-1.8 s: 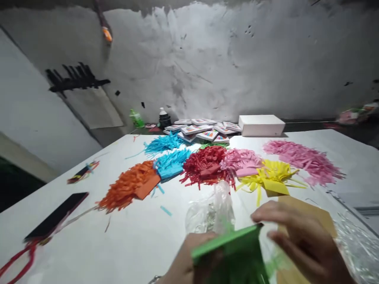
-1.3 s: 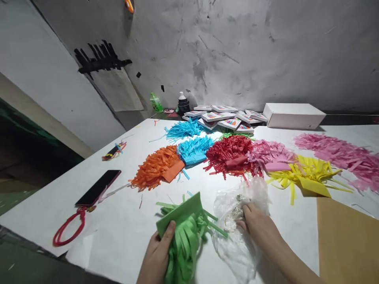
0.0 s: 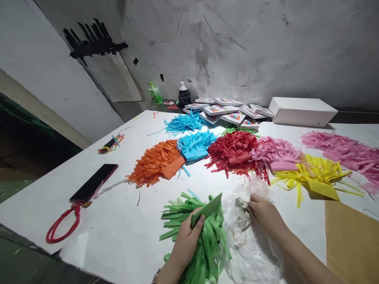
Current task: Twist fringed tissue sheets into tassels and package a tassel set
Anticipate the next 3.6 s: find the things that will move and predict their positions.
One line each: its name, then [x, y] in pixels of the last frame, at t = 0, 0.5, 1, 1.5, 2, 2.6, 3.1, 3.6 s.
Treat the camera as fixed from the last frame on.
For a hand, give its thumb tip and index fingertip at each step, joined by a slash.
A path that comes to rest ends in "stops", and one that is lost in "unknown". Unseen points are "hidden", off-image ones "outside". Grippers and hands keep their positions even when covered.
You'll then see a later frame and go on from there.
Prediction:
stack of green fringed tissue sheets: [203, 235] [201, 245] [206, 250] [207, 249] [207, 246] [208, 249] [209, 248] [208, 255]
clear plastic bag of strings: [250, 229] [254, 218] stops
left hand: [204, 213]/[207, 210] [191, 239]/[210, 219] [196, 243]/[212, 221] [198, 247]/[207, 221] [200, 245]/[209, 220] [203, 233]/[212, 223] [201, 240]/[210, 223] [191, 247]/[209, 244]
right hand: [249, 204]/[249, 212] [204, 247]/[201, 239] [217, 240]/[219, 245] [221, 252]/[206, 252] [214, 248]/[210, 242] [218, 238]/[220, 248] [223, 231]/[213, 218] [226, 227]/[216, 222]

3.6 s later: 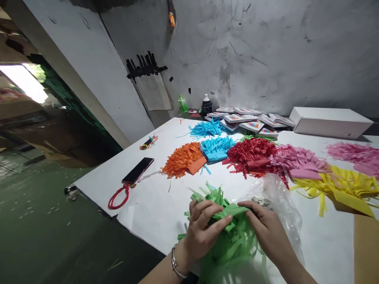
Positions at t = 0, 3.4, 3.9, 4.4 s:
stack of green fringed tissue sheets: [231, 227] hidden hidden outside

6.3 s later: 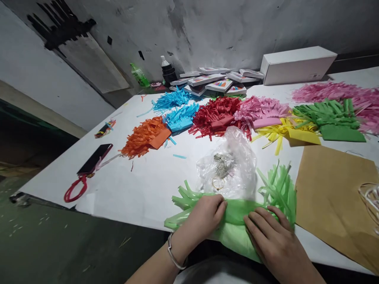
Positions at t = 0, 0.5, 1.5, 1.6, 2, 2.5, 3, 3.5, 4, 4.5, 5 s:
green fringed tissue sheet: [238, 211] [238, 214] [241, 219] [239, 217] [235, 214] [233, 213] [238, 215] [230, 213] [238, 220] [236, 213] [237, 221]
left hand: [224, 202]/[223, 214] [229, 221]/[239, 226] [225, 228]/[231, 230] [220, 221]/[224, 227] [220, 211]/[219, 218] [226, 220]/[230, 225] [220, 217]/[220, 221] [225, 219]/[228, 224] [223, 216]/[224, 222] [232, 217]/[229, 223] [240, 223]/[237, 230]
right hand: [255, 228]/[244, 221] [251, 231]/[242, 224] [264, 234]/[253, 230] [260, 225]/[256, 230] [251, 223]/[244, 218] [245, 226]/[237, 226] [257, 219]/[253, 221] [235, 223]/[232, 226] [258, 219]/[253, 222] [247, 223]/[237, 219] [248, 225]/[238, 218]

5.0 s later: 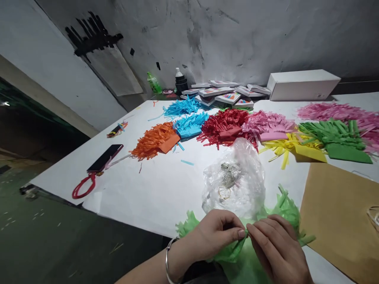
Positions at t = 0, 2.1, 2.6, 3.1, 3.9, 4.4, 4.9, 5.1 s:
green fringed tissue sheet: [246, 232] [246, 238] [248, 243] [247, 219] [244, 202] [248, 214] [246, 234] [245, 234]
left hand: [250, 234]/[245, 241] [246, 235]/[240, 241] [248, 236]/[245, 239] [231, 207]/[237, 206] [233, 192]/[234, 193] [238, 217]/[237, 219] [240, 225]/[238, 231] [241, 224]/[238, 230]
right hand: [257, 237]/[247, 229] [256, 244]/[249, 241] unknown

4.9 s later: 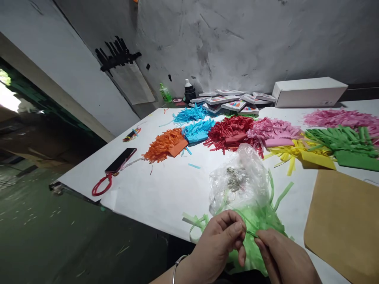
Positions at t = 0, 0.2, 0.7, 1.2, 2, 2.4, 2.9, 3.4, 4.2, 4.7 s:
green fringed tissue sheet: [250, 233] [250, 233] [249, 233] [250, 238] [249, 241] [248, 238] [247, 238] [241, 237] [179, 160] [180, 164]
green fringed tissue sheet: [250, 252] [250, 252] [250, 252] [250, 252] [250, 252] [250, 252] [250, 252] [250, 252] [244, 235] [252, 231]
left hand: [245, 223]/[243, 230] [245, 223]/[242, 230] [245, 224]/[242, 230] [247, 232]/[243, 238] [250, 238]/[245, 246] [248, 231]/[243, 240] [250, 238]/[243, 245] [242, 229]/[235, 243] [154, 171]/[145, 171] [241, 245]/[245, 243]

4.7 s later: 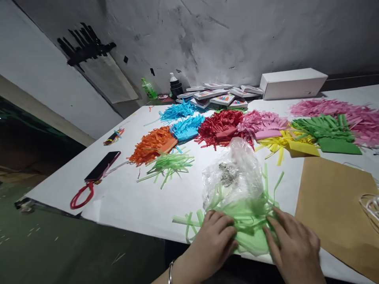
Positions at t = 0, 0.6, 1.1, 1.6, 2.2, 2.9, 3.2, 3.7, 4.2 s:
green fringed tissue sheet: [247, 225] [237, 224] [237, 223] [235, 216] [235, 213] [238, 227] [232, 226] stops
left hand: [237, 240]/[240, 237] [199, 213]/[202, 204] [221, 236]/[232, 236] [218, 225]/[224, 217] [225, 219]/[232, 218] [220, 221]/[222, 228] [222, 222]/[222, 224] [226, 229]/[223, 235] [219, 223]/[225, 227]
right hand: [270, 227]/[269, 218] [258, 252]/[246, 243] [256, 243]/[246, 239] [245, 213]/[245, 223] [242, 214]/[240, 206] [255, 219]/[256, 227] [245, 233]/[236, 230] [252, 231]/[244, 235] [249, 226]/[242, 224]

